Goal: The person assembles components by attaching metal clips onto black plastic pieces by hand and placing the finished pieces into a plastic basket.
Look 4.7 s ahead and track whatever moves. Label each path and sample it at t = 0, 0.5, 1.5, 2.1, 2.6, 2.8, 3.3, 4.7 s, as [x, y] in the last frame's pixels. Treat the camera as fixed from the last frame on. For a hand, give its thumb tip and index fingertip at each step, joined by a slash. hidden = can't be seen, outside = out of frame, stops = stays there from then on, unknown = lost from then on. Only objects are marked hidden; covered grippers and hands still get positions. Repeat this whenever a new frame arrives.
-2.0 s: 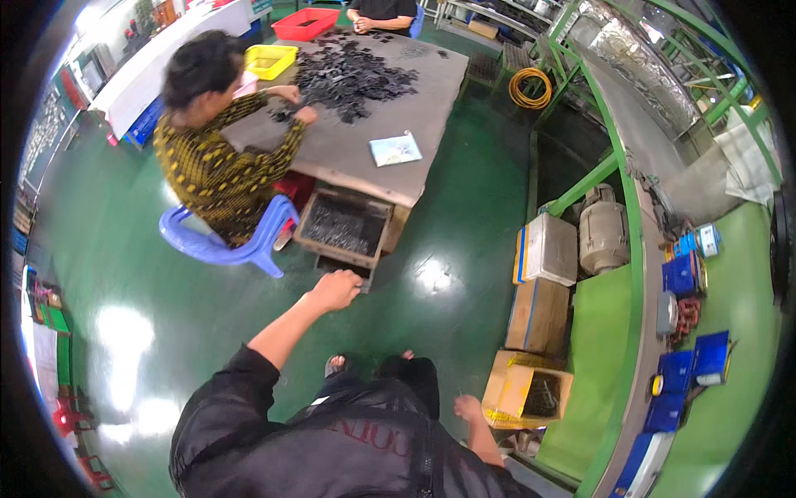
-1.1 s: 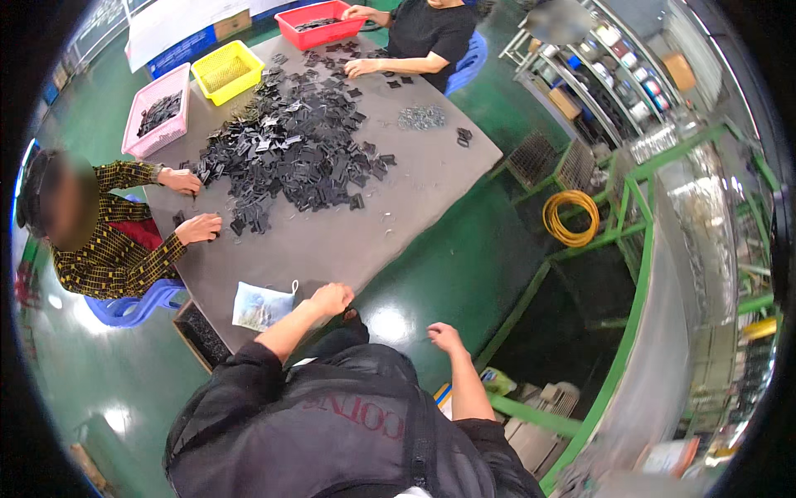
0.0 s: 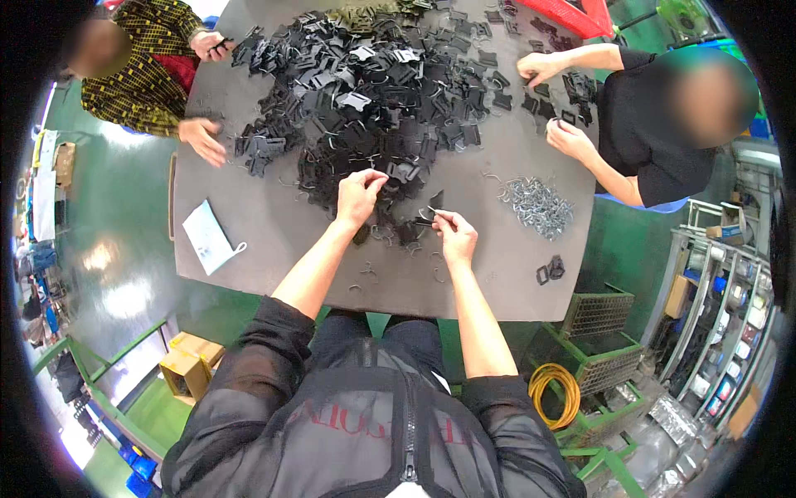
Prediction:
left hand: [386, 176]/[386, 173] [371, 198]/[386, 184] [385, 205]/[381, 200] [390, 199]/[384, 194] [369, 186]/[367, 178] [365, 194]/[367, 192] [366, 210]/[367, 201] [348, 240]/[337, 231]
right hand: [438, 217]/[437, 211] [428, 209]/[440, 201] [408, 222]/[411, 202] [402, 230]/[407, 227] [412, 225]/[416, 224] [424, 228]/[425, 227] [427, 236]/[432, 231] [436, 235]/[441, 215]

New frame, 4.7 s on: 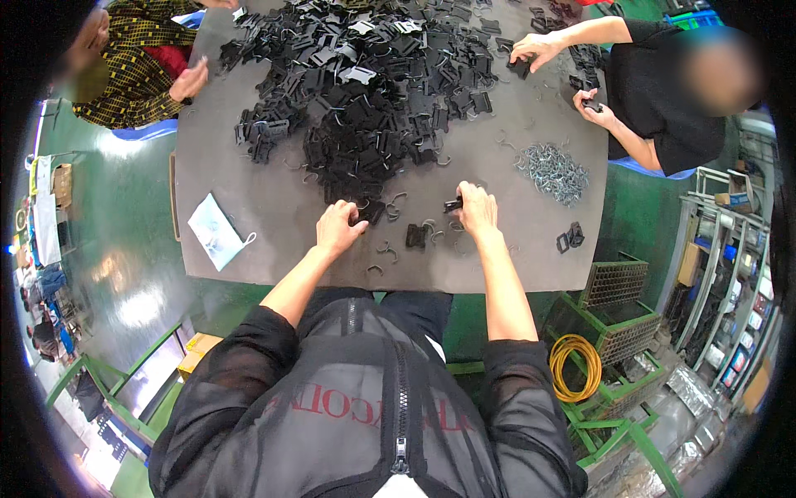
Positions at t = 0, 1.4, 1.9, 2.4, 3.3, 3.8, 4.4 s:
stack of black plastic pieces: [364, 214] [339, 230] [360, 232] [327, 223] [324, 214] stops
small bunch of black plastic pieces: [454, 204] [427, 236] hidden hidden hidden hidden hidden
left hand: [363, 226]/[351, 217] [339, 223]/[346, 218] [337, 209]/[362, 216] [315, 202]/[339, 204] [305, 185]/[334, 187] stops
right hand: [454, 213]/[458, 192] [433, 244]/[432, 224] [367, 244]/[377, 220] [368, 222]/[383, 213] [404, 182]/[407, 181] [424, 200]/[427, 198] [409, 158]/[415, 161]

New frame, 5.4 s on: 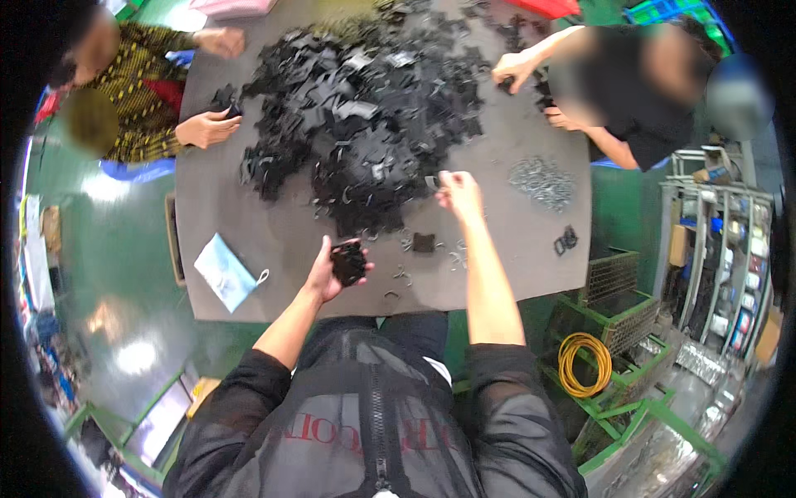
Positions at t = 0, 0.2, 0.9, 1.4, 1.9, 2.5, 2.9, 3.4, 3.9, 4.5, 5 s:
stack of black plastic pieces: [348, 261] [343, 270] [342, 254] [336, 252] [338, 254] [331, 262] [329, 260] [322, 253] [318, 248] [327, 243] [358, 239]
left hand: [323, 237]/[356, 242] [320, 244]/[352, 248] [324, 225]/[352, 227] [320, 226]/[345, 226] [323, 231]/[346, 227] [317, 239]/[337, 232] [314, 237]/[336, 232] [304, 231]/[323, 225] [300, 226]/[318, 220] [310, 219]/[334, 221] [352, 215]/[367, 211]
right hand: [431, 180]/[438, 183] [421, 253]/[429, 235] [391, 227]/[408, 225] [386, 207]/[393, 213] [429, 209]/[432, 219] [394, 244]/[397, 224] [388, 229]/[401, 210] [371, 212]/[382, 194] [363, 227]/[376, 210] [342, 228]/[357, 213] [350, 235]/[366, 194]

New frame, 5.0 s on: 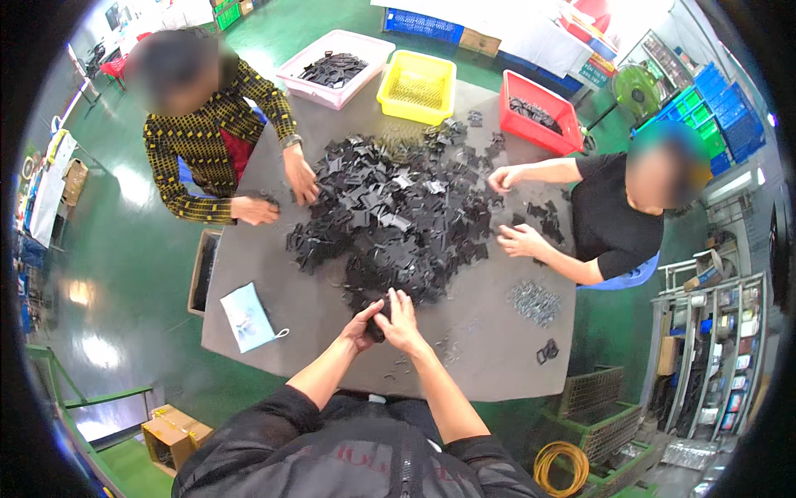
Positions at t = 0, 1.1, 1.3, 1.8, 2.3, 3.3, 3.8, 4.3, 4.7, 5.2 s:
yellow plastic basket: [418, 87] [431, 95] [442, 128] [471, 351] [524, 427] [538, 420] [531, 421] [518, 400] [514, 384] [505, 374]
stack of black plastic pieces: [378, 321] [332, 236] [349, 245] [447, 342] [507, 412] [528, 405] [520, 405] [501, 381] [495, 366] [484, 356]
loose bunch of metal hooks: hidden hidden hidden hidden [433, 333] [433, 333] [433, 333] [413, 338] [395, 338] [388, 332]
left hand: [380, 301]/[391, 301] [325, 247]/[334, 241] [339, 251]/[348, 245] [446, 338]/[440, 326] [527, 338]/[537, 331] [484, 360]/[499, 347] [457, 380]/[473, 364] [446, 324]/[452, 304] [458, 335]/[461, 313] [402, 348]/[403, 328]
right hand: [373, 317]/[392, 288] [459, 112]/[458, 114] [484, 174]/[489, 171] [482, 396]/[484, 387] [513, 481]/[517, 476] [512, 470]/[512, 465] [512, 473]/[513, 466] [516, 454]/[520, 446] [517, 442]/[519, 434] [509, 434]/[511, 426]

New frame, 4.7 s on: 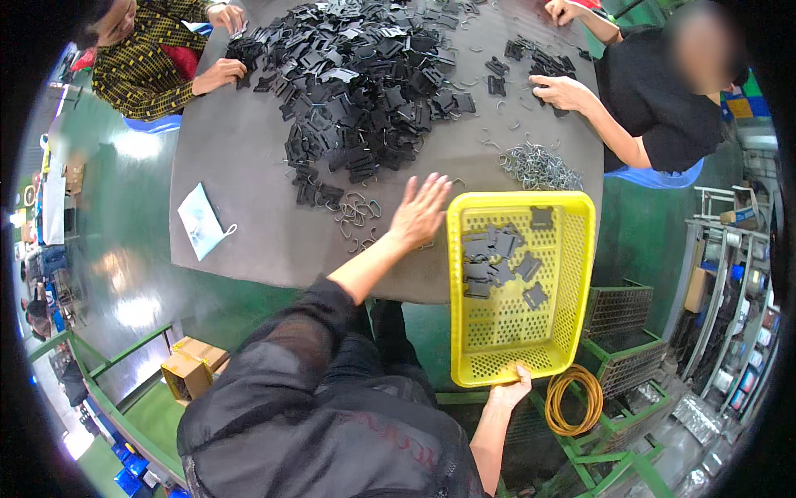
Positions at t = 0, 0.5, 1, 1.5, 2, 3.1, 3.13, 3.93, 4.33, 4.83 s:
yellow plastic basket: [520, 286] [510, 270] [480, 216] [465, 217] stops
stack of black plastic pieces: [498, 259] [484, 245] [456, 194] [446, 192] [446, 192] [446, 192] [446, 192] [446, 192] [446, 192] hidden
small bunch of black plastic pieces: hidden hidden hidden hidden [287, 184] [287, 184] [287, 184] [283, 180] [261, 182] [423, 189]
small bunch of black plastic pieces: hidden hidden hidden hidden [312, 191] [312, 191] [312, 191] [341, 188] [337, 196] [438, 230]
loose bunch of metal hooks: [357, 218] [347, 211] [243, 207] stops
left hand: [441, 212]/[444, 182] [371, 232]/[368, 205] [372, 275]/[382, 252] [276, 212]/[281, 190] [276, 154]/[278, 148] [285, 164]/[278, 151] [284, 164]/[279, 152] [282, 185]/[274, 181] [262, 182]/[257, 190] [423, 194]/[418, 178]
right hand: [519, 368]/[524, 356] [511, 356]/[516, 343] [499, 319]/[482, 310] [334, 195]/[345, 188] [320, 162]/[320, 161] [339, 187]/[350, 182] [341, 192]/[353, 186] [356, 198]/[362, 178] [349, 204]/[359, 192] [455, 227]/[455, 229]

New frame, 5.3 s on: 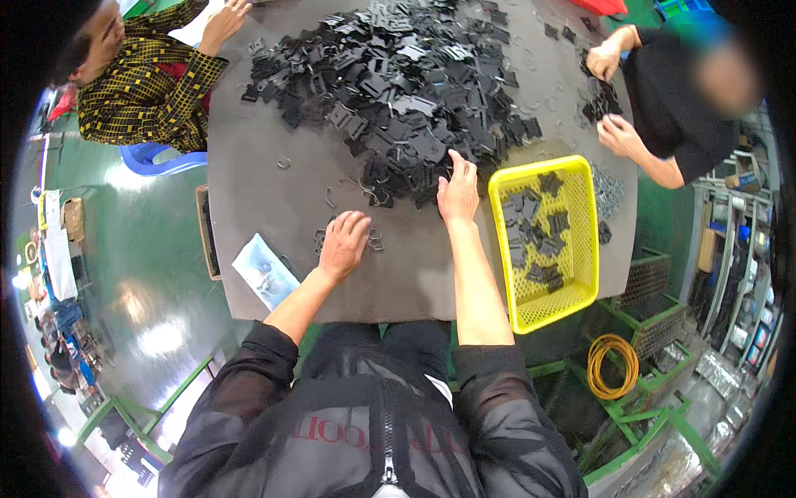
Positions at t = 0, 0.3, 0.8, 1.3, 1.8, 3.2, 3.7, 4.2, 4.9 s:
left hand: [369, 237]/[376, 218] [400, 157]/[392, 146] [363, 161]/[360, 148] [392, 180]/[393, 173] [380, 174]/[388, 160] [429, 186]/[430, 182] [411, 205]/[416, 201] [408, 237]/[406, 233] [391, 210]/[389, 204]
right hand: [446, 172]/[453, 159] [433, 182]/[438, 177] [428, 207]/[430, 200] [446, 218]/[446, 212] [446, 219]/[447, 214] [463, 245]/[463, 243] [418, 209]/[421, 198] [466, 209]/[466, 219] [442, 233]/[447, 233]

